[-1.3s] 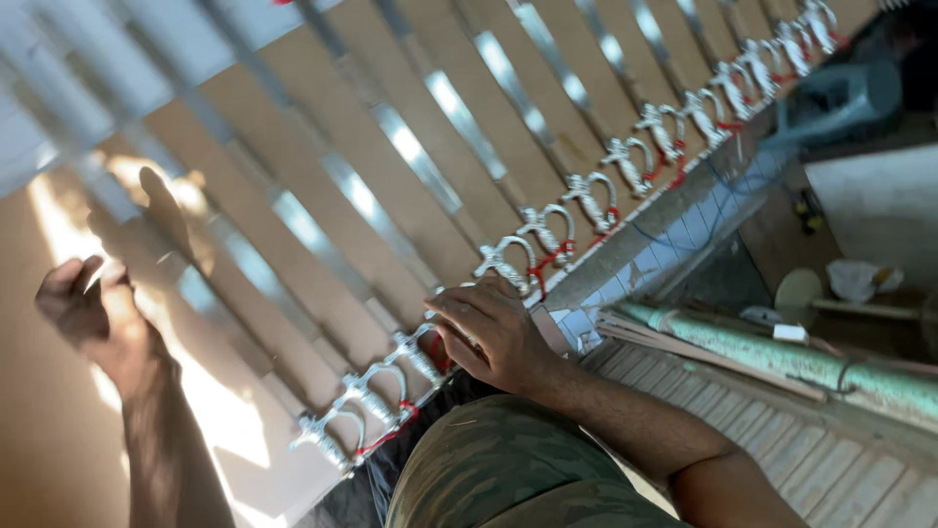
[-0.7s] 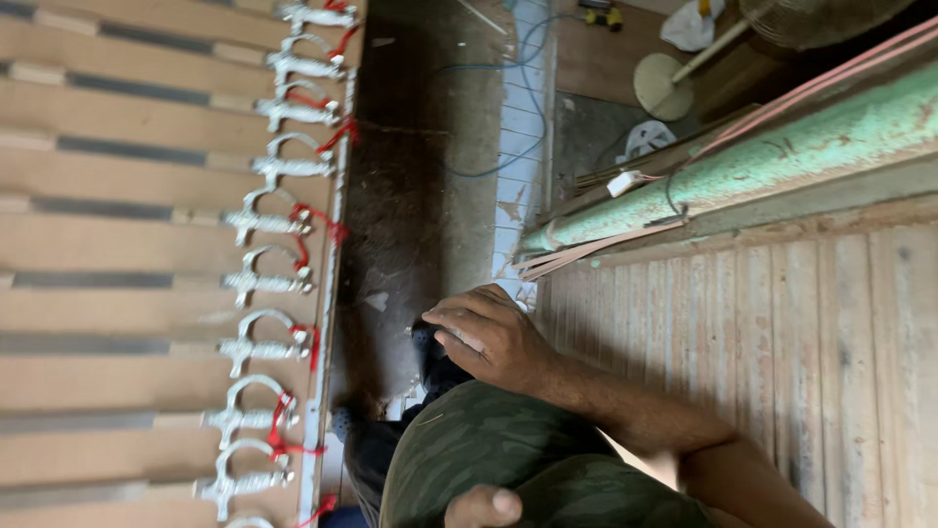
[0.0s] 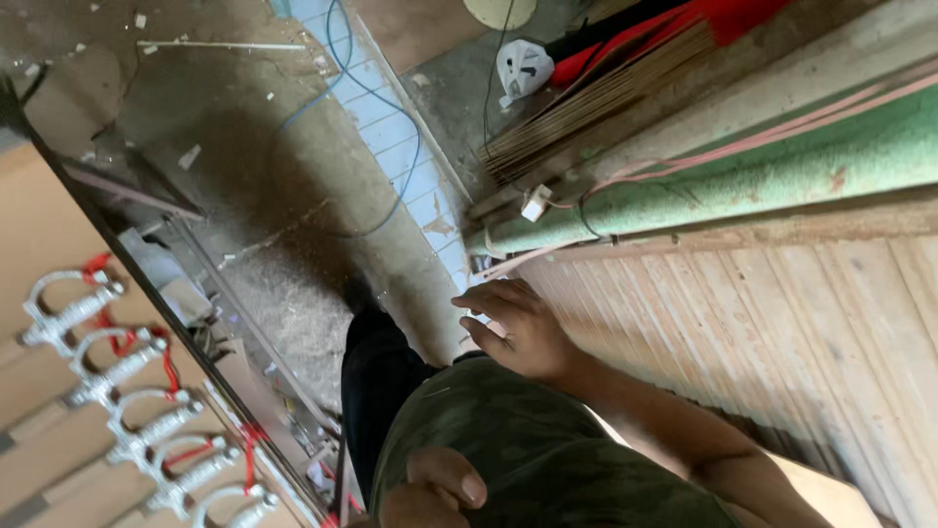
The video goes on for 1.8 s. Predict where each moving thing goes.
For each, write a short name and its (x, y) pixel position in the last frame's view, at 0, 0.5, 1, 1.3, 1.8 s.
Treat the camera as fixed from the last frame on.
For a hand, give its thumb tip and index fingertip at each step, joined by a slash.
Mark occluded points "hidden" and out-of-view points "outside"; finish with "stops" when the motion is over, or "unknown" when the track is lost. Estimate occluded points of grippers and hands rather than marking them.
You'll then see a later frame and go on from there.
left hand: (500, 464)/(485, 480) (316, 83)/(257, 53) outside outside outside
right hand: (464, 328)/(457, 302) (421, 128)/(425, 94) outside outside outside

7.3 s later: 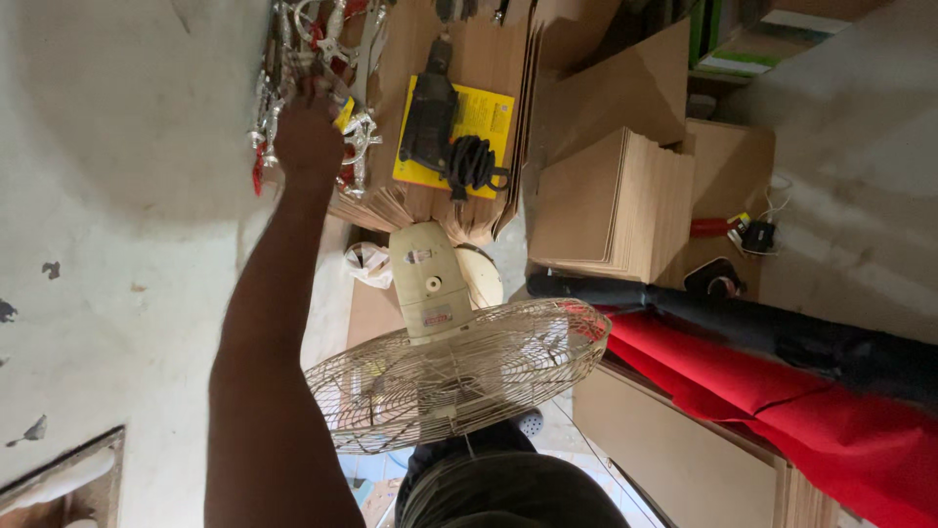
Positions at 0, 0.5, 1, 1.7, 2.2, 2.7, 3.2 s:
left hand: (337, 103)/(323, 47) (385, 135)/(393, 111) (443, 186)/(441, 157) outside outside outside outside

